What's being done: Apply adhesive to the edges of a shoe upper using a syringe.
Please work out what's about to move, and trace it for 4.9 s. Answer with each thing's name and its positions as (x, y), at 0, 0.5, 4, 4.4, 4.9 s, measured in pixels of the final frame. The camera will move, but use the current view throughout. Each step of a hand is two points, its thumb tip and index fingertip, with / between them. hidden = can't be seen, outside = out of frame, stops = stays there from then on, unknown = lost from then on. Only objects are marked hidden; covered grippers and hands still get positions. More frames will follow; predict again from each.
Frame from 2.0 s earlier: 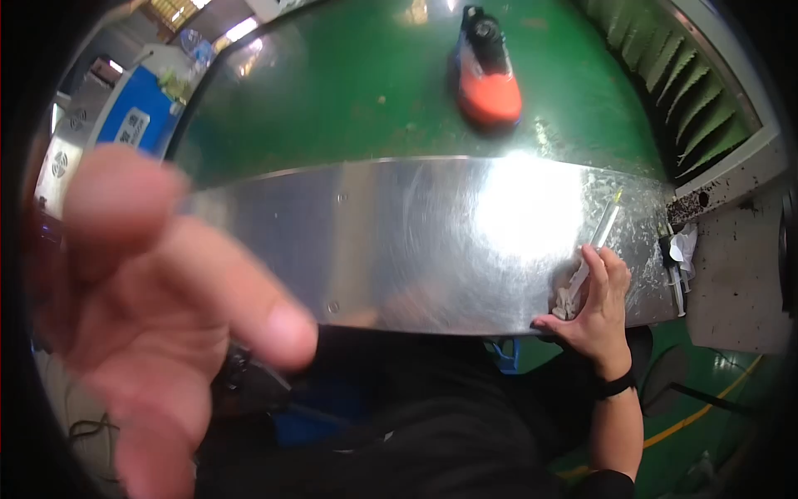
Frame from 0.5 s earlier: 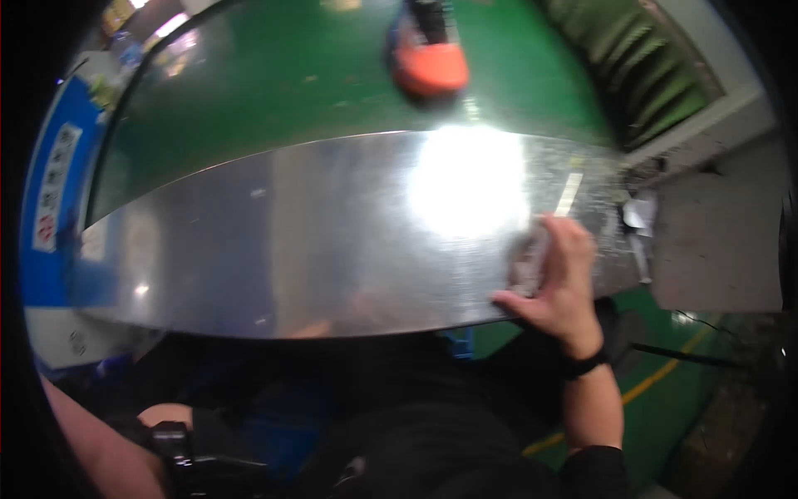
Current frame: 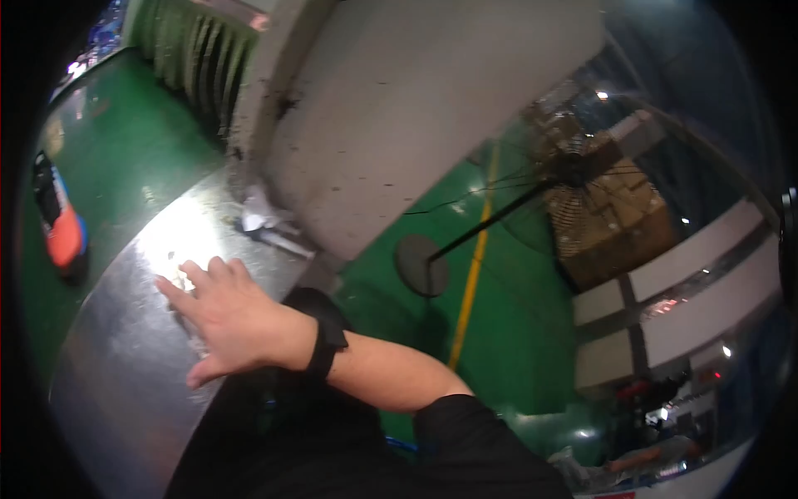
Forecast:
right hand: (209, 375)/(175, 277) (698, 462)/(755, 343) (225, 452)/(234, 439) (200, 397)/(212, 387) (104, 245)/(104, 214)

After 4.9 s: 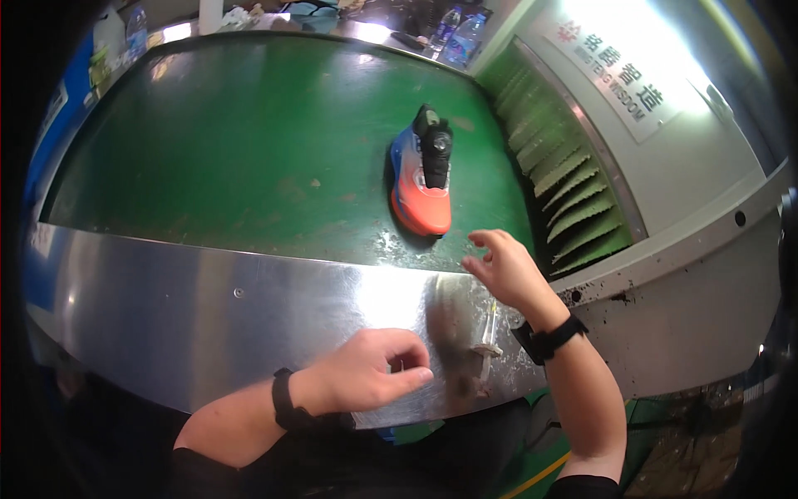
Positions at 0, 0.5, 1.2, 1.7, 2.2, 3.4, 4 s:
clear glue syringe with taped plunger: (487, 348) (487, 348) (487, 348) (487, 348) (487, 348) (486, 351) (458, 334)
orange, blue and black sneaker: (423, 175) (418, 176) (395, 136) (417, 170) (319, 161) (505, 251) (505, 251)
left hand: (425, 374)/(421, 367) (399, 367)/(405, 364) (389, 340)/(402, 338) (414, 366)/(409, 358) (401, 336)/(399, 332) (374, 310)/(380, 309) (344, 287)/(348, 289)
right hand: (469, 262)/(477, 240) (408, 166)/(440, 156) (394, 163)/(414, 149) (416, 152)/(447, 144) (329, 152)/(374, 129) (475, 406)/(494, 344) (436, 398)/(485, 334)

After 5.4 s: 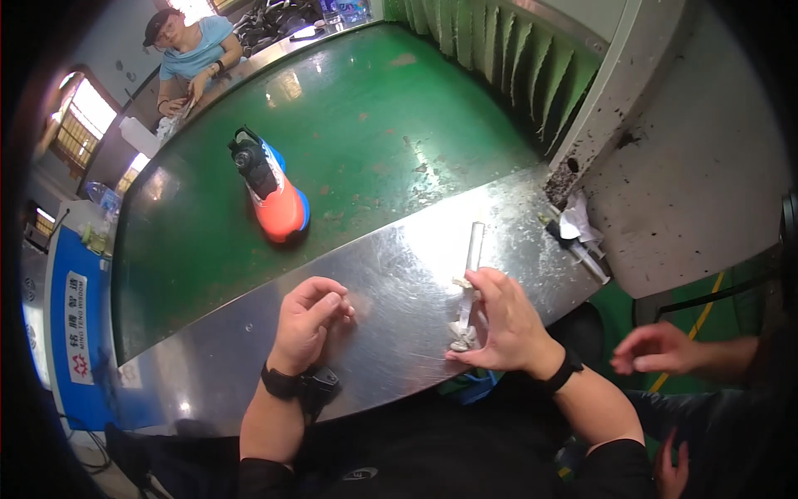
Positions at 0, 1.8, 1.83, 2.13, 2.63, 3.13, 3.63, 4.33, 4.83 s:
clear glue syringe with taped plunger: (469, 284) (490, 208) (485, 205) (417, 295) (441, 277) (446, 277) (434, 283) (441, 274) (448, 271)
left hand: (319, 294)/(325, 292) (346, 361)/(351, 343) (361, 362)/(366, 344) (374, 365)/(376, 349) (320, 285)/(327, 285) (313, 284)/(318, 288) (310, 297)/(317, 303) (316, 299)/(326, 296) (324, 296)/(334, 293)
right hand: (445, 350)/(456, 271) (511, 237)/(478, 185) (500, 252)/(480, 187) (416, 366)/(432, 258) (445, 353)/(442, 266) (448, 350)/(442, 268) (438, 354)/(435, 269) (438, 360)/(438, 273) (442, 360)/(446, 271)

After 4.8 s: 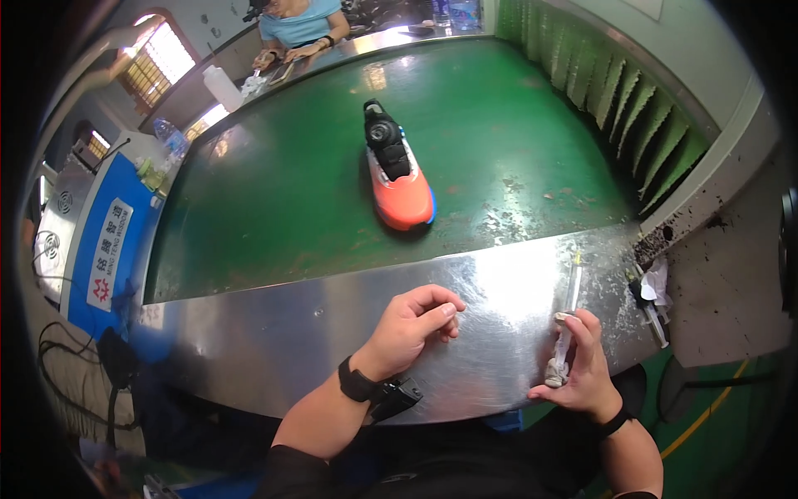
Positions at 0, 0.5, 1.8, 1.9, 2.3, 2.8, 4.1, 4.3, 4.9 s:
clear glue syringe with taped plunger: (566, 318) (548, 327) (585, 322) (592, 325) (619, 321) (626, 336) (644, 354) (654, 353) (672, 356)
left hand: (449, 307)/(458, 307) (424, 304)/(429, 304) (424, 294)/(432, 293) (424, 294)/(433, 294) (425, 294)/(433, 293) (430, 294)/(435, 293) (424, 293)/(432, 293) stops
right hand: (528, 397)/(567, 319) (514, 391)/(563, 308) (545, 399)/(593, 292) (554, 397)/(596, 294) (602, 385)/(613, 289) (589, 400)/(632, 303) (575, 421)/(654, 332) (600, 413)/(662, 324) (609, 435)/(680, 323)

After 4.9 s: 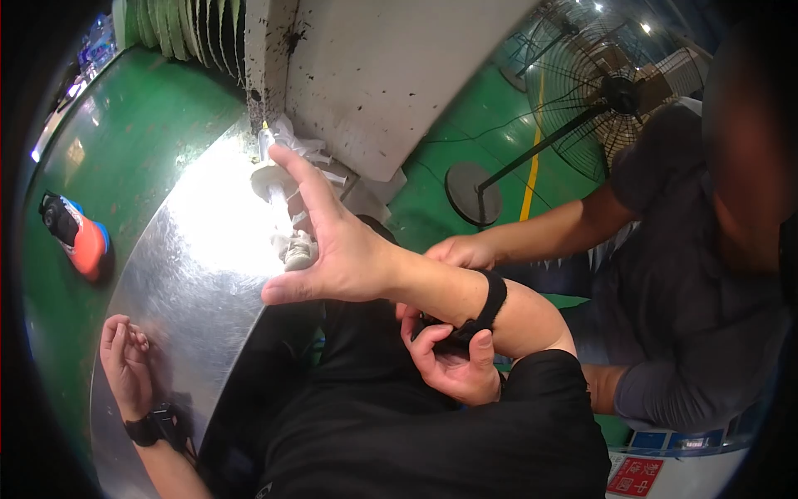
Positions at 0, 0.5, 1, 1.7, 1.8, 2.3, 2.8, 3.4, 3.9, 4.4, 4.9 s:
clear glue syringe with taped plunger: (276, 187) (262, 209) (253, 214) (236, 242) (229, 250) (200, 227) (191, 237) (184, 241) (186, 241) (184, 247) (185, 251)
left hand: (120, 325)/(124, 318) (118, 323)/(124, 318) (118, 326)/(124, 320) (140, 315)/(143, 309) (143, 310)/(147, 305) (144, 310)/(149, 304) unknown
right hand: (270, 313)/(279, 152) (261, 316)/(262, 171) (256, 323)/(249, 179) (269, 348)/(240, 220) (263, 349)/(237, 217) (225, 306)/(200, 209) (222, 315)/(190, 222) (216, 315)/(177, 228) (216, 315)/(179, 228) (216, 318)/(176, 237) (218, 321)/(176, 244)

